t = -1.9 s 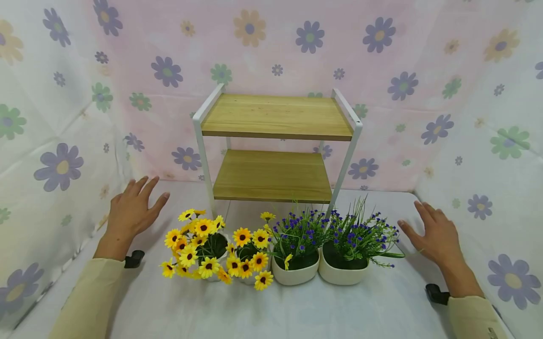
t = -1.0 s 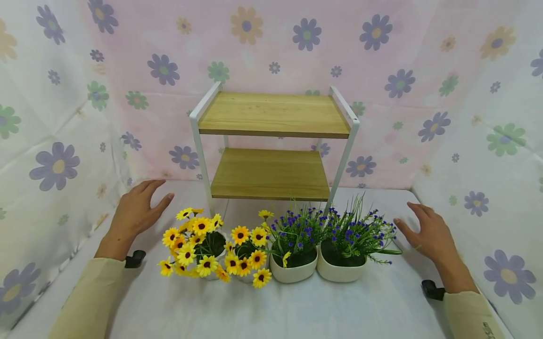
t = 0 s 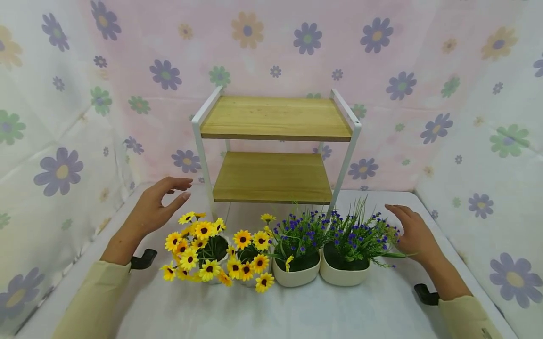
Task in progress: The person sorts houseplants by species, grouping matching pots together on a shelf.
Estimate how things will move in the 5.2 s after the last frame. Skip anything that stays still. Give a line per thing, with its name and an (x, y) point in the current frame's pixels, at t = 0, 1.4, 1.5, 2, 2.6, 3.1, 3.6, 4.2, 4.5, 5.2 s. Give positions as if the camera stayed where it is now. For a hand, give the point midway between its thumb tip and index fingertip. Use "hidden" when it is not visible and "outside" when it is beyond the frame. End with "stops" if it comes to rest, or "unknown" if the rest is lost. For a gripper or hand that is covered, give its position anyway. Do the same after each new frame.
purple flower plant in cream oval pot: (349, 252) (349, 252) (349, 252) (349, 252) (349, 252) (351, 250) (356, 244) (363, 226) (369, 215) (384, 182)
left hand: (185, 188) (201, 190) stops
right hand: (388, 221) (365, 248) (363, 251) (350, 258) (346, 259) (349, 257) (357, 245) (366, 228) (370, 218) (385, 193)

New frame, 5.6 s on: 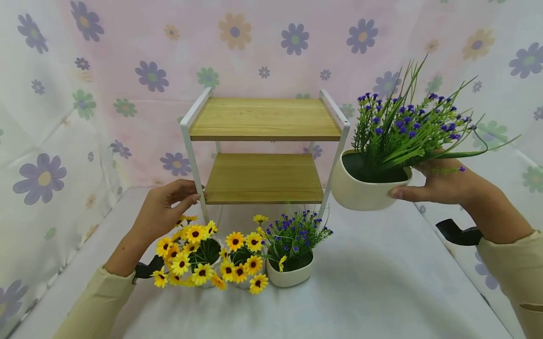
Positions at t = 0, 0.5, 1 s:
purple flower plant in cream oval pot: (378, 159) (382, 126) (376, 85)
right hand: (380, 168) (385, 134) (379, 91)

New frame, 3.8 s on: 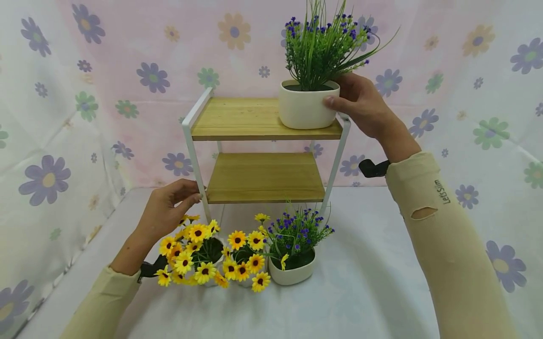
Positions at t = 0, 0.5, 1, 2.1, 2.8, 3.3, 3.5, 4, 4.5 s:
right hand: (316, 91) (327, 87) (344, 100) (345, 186) (324, 222) (311, 241) (301, 247) (298, 249) (295, 247)

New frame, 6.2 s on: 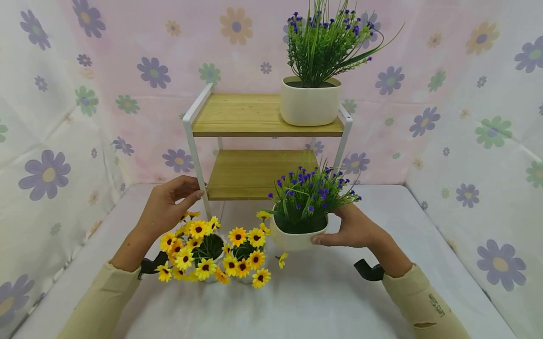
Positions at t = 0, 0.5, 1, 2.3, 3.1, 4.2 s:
purple flower plant in cream oval pot: (301, 212) (291, 190) (271, 157) (227, 84) (226, 79) (226, 78)
right hand: (304, 218) (298, 198) (278, 162) (239, 96) (238, 85) (241, 90)

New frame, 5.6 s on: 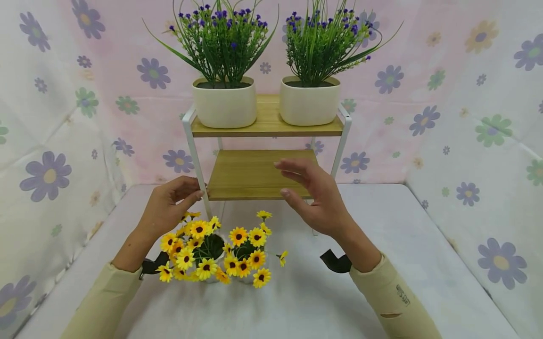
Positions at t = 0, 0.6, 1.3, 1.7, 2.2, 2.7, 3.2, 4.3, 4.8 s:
yellow daisies in round white pot: (247, 256) (247, 256) (247, 256) (247, 256) (247, 256) (247, 255) (252, 251) (282, 196) (286, 181)
right hand: (274, 179) (269, 205) (261, 234) (251, 254) (245, 255) (246, 255) (250, 248) (279, 199) (285, 182)

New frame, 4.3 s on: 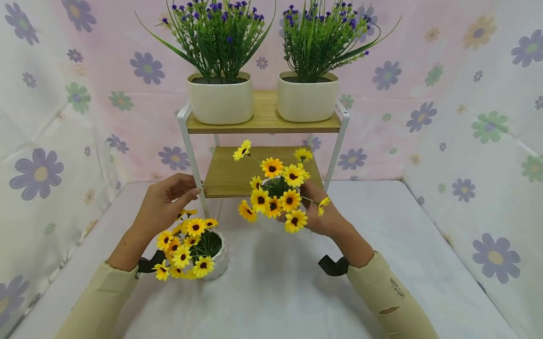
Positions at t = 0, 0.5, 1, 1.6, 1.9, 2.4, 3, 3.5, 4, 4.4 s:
yellow daisies in round white pot: (279, 193) (283, 178) (290, 167) (292, 163) stops
right hand: (277, 197) (282, 179) (290, 167) (296, 161) (298, 160) (295, 164) (288, 183) (253, 212) (216, 240) (194, 249)

